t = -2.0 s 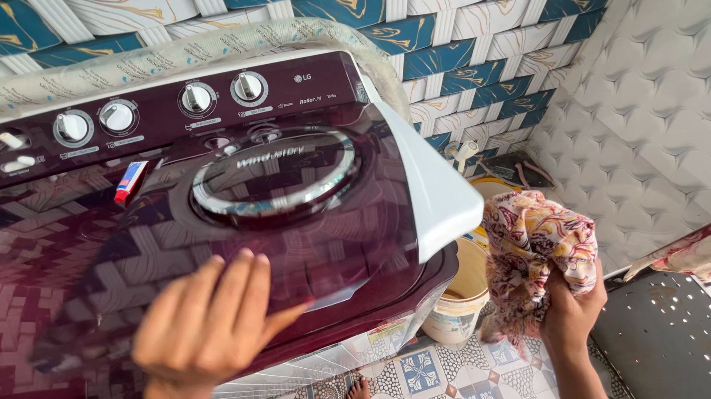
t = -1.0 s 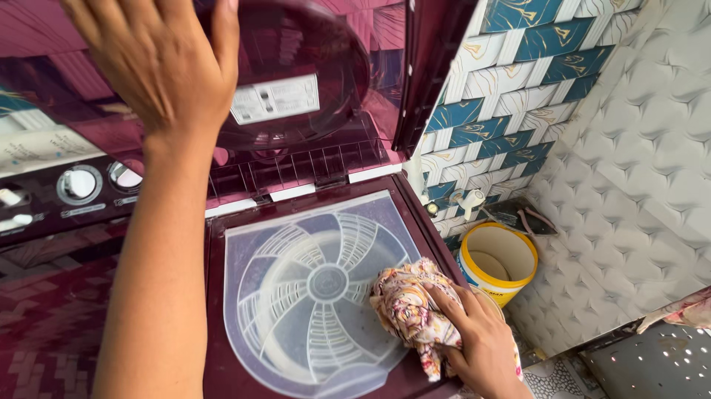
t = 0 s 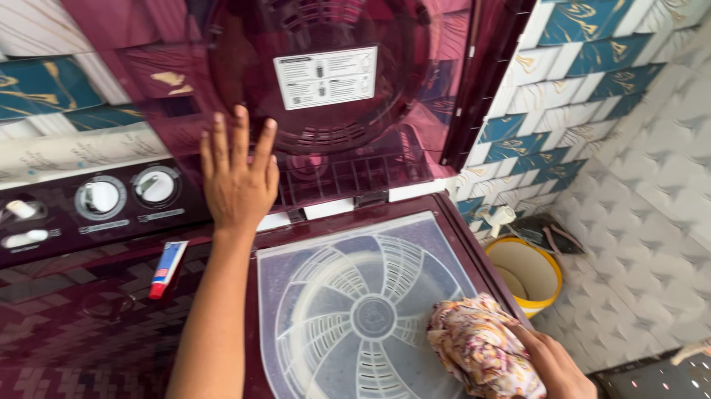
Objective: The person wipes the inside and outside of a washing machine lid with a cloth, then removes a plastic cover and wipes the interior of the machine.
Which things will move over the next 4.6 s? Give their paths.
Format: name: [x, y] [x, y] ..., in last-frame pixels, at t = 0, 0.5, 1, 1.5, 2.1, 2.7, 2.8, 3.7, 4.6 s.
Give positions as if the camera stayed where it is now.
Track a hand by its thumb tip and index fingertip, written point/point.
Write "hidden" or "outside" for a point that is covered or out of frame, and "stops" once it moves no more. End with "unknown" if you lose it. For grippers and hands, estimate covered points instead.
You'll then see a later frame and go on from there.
translucent maroon washing machine lid: [317, 61] [327, 67] [313, 25] [312, 35] [316, 38] [317, 43] [315, 43] [316, 42] [322, 48]
floral patterned cloth: [480, 346] [503, 335] [550, 111] [315, 18] [285, 177] hidden hidden [277, 201] [280, 213]
left hand: [271, 154]/[273, 120] [270, 153]/[259, 125] [163, 117]/[100, 86] [167, 127]/[169, 117] [146, 134]/[166, 118] [153, 142]/[158, 128] [143, 146]/[154, 125] [119, 149]/[159, 116] [166, 145]/[182, 131]
right hand: [515, 380]/[517, 323] [529, 337]/[531, 292] [555, 119]/[652, 76] [236, 9]/outside [236, 202]/[216, 188] unknown

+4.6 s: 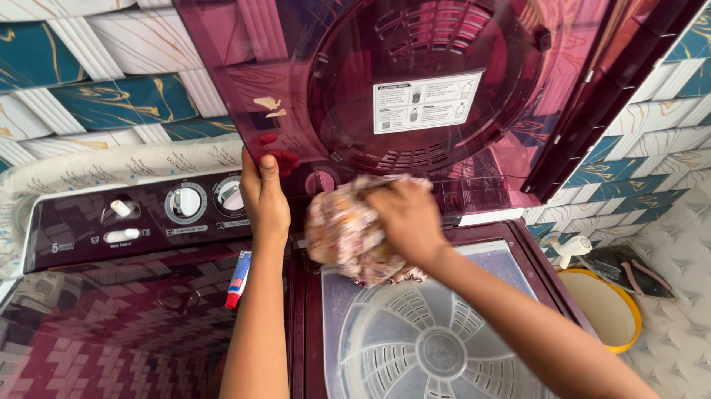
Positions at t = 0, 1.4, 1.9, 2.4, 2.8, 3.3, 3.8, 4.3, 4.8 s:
translucent maroon washing machine lid: [428, 67] [414, 84] [415, 79] [423, 89] [424, 83] [425, 87] [398, 85] [404, 90] [424, 77]
floral patterned cloth: [358, 231] [397, 234] [373, 289] [370, 253] [369, 274] [437, 275] [508, 138] [453, 148] [410, 180]
left hand: [266, 156]/[276, 141] [255, 167]/[265, 143] [269, 190]/[292, 162] [273, 187]/[296, 166] [272, 183]/[294, 167] [272, 183]/[295, 173] [268, 181]/[290, 171] [271, 183]/[291, 178] [275, 180]/[291, 172]
right hand: [379, 211]/[367, 194] [347, 244]/[312, 194] [356, 312]/[323, 266] [299, 239]/[303, 233] [325, 284]/[312, 270] [431, 239]/[411, 192] [540, 117]/[577, 80] [400, 178]/[396, 153] [356, 196]/[340, 186]

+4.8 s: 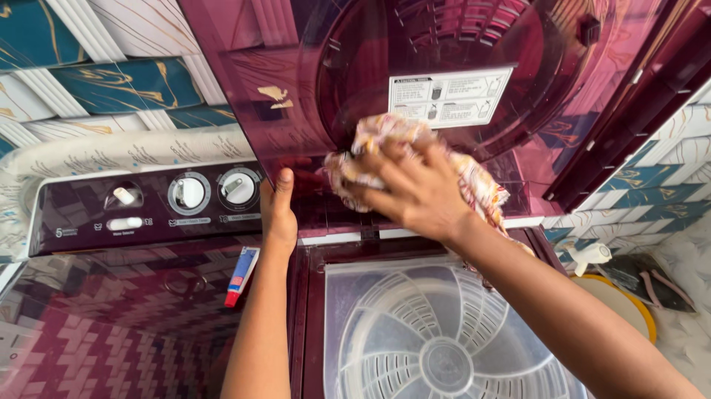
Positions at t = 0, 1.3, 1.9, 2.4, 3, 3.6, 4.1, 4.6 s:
translucent maroon washing machine lid: [450, 64] [456, 43] [469, 43] [450, 33] [438, 51] [447, 55] [443, 91] [441, 86]
floral patterned cloth: [428, 177] [417, 149] [649, 54] [392, 94] [641, 116] [581, 246] outside [506, 352]
left hand: [285, 171]/[302, 162] [288, 174]/[292, 149] [274, 160]/[275, 123] [260, 148]/[256, 122] [284, 140]/[278, 125] [284, 138]/[281, 130] [284, 148]/[282, 134] [274, 149]/[268, 126]
right hand: [369, 192]/[353, 181] [354, 131]/[312, 121] [669, 26]/outside [254, 136]/[201, 92] [648, 71]/[679, 30] [588, 224]/[600, 167] [613, 360]/[560, 316] outside/[454, 335]

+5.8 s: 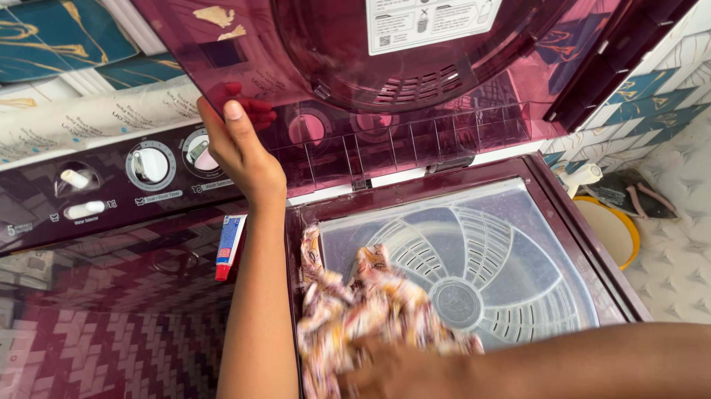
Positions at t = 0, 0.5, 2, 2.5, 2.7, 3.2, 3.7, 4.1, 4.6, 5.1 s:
translucent maroon washing machine lid: [417, 39] [417, 36] [399, 18] [394, 28] [387, 31] [376, 27] [385, 12] [378, 16] [382, 30] [371, 75]
floral patterned cloth: [367, 316] [368, 230] [450, 217] [535, 206] [561, 235] [644, 364] outside outside [535, 301] [472, 230]
left hand: [227, 106]/[226, 84] [254, 123]/[243, 100] [265, 121]/[271, 130] [268, 116]/[277, 124] [265, 124]/[256, 118] [253, 118]/[268, 131] [254, 114]/[255, 122] [258, 121]/[246, 111] [253, 115]/[250, 116] [250, 119]/[259, 118]
right hand: outside [329, 243]/[309, 225] [421, 231]/[394, 204] [547, 191]/[535, 162] [572, 221]/[554, 190] [646, 355]/[629, 321] outside outside [553, 360]/[556, 277] [434, 266]/[440, 208]

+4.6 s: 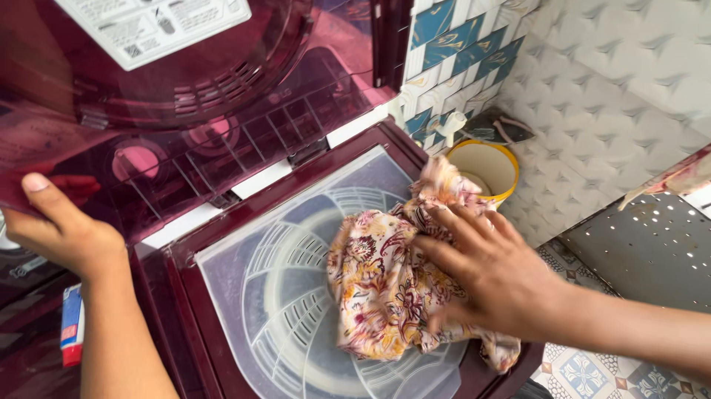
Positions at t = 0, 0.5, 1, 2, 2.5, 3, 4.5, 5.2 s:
translucent maroon washing machine lid: [172, 47] [173, 101] [225, 152] [201, 159] [192, 131] [181, 114] [170, 47] [170, 47]
floral patterned cloth: [405, 272] [342, 221] [253, 297] [308, 396] [483, 340] [454, 286] [309, 224] [314, 226]
left hand: [35, 187]/[43, 185] [22, 197]/[48, 187] [29, 174]/[51, 192] [14, 193]/[21, 179] [52, 191]/[87, 187] [28, 182]/[54, 179] [385, 246]/[374, 214] [383, 241]/[372, 208]
right hand: [433, 319]/[416, 243] [319, 270]/[305, 212] [245, 396]/[206, 383] outside [534, 391]/[498, 375] [521, 392]/[455, 324] [374, 139]/[383, 137] [408, 162]/[420, 167]

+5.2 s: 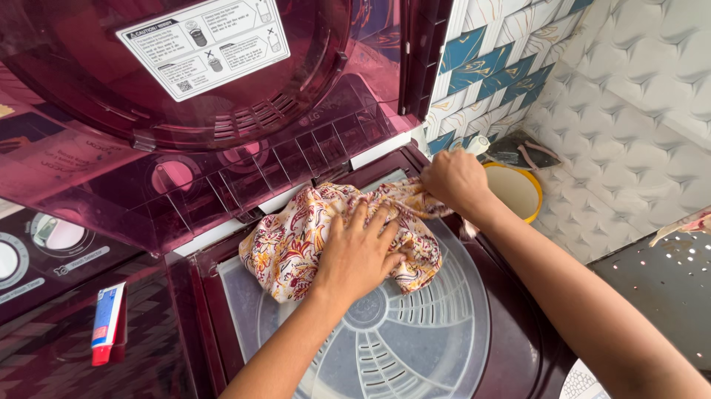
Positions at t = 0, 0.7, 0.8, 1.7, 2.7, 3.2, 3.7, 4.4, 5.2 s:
floral patterned cloth: [333, 235] [334, 229] [337, 231] [352, 271] [361, 271] [355, 280] [352, 276] [353, 277] [356, 282]
left hand: [403, 255]/[393, 220] [403, 253]/[391, 221] [402, 254]/[389, 223] [451, 311]/[426, 309] [417, 331]/[406, 300] [405, 340]/[393, 312] [402, 343]/[393, 313] stops
right hand: [431, 173]/[443, 179] [409, 161]/[412, 150] [414, 160]/[421, 152] [322, 238]/[296, 224] [329, 207]/[333, 184] [334, 225]/[317, 211] [317, 239]/[309, 193] [321, 234]/[308, 196] [323, 230]/[310, 199]

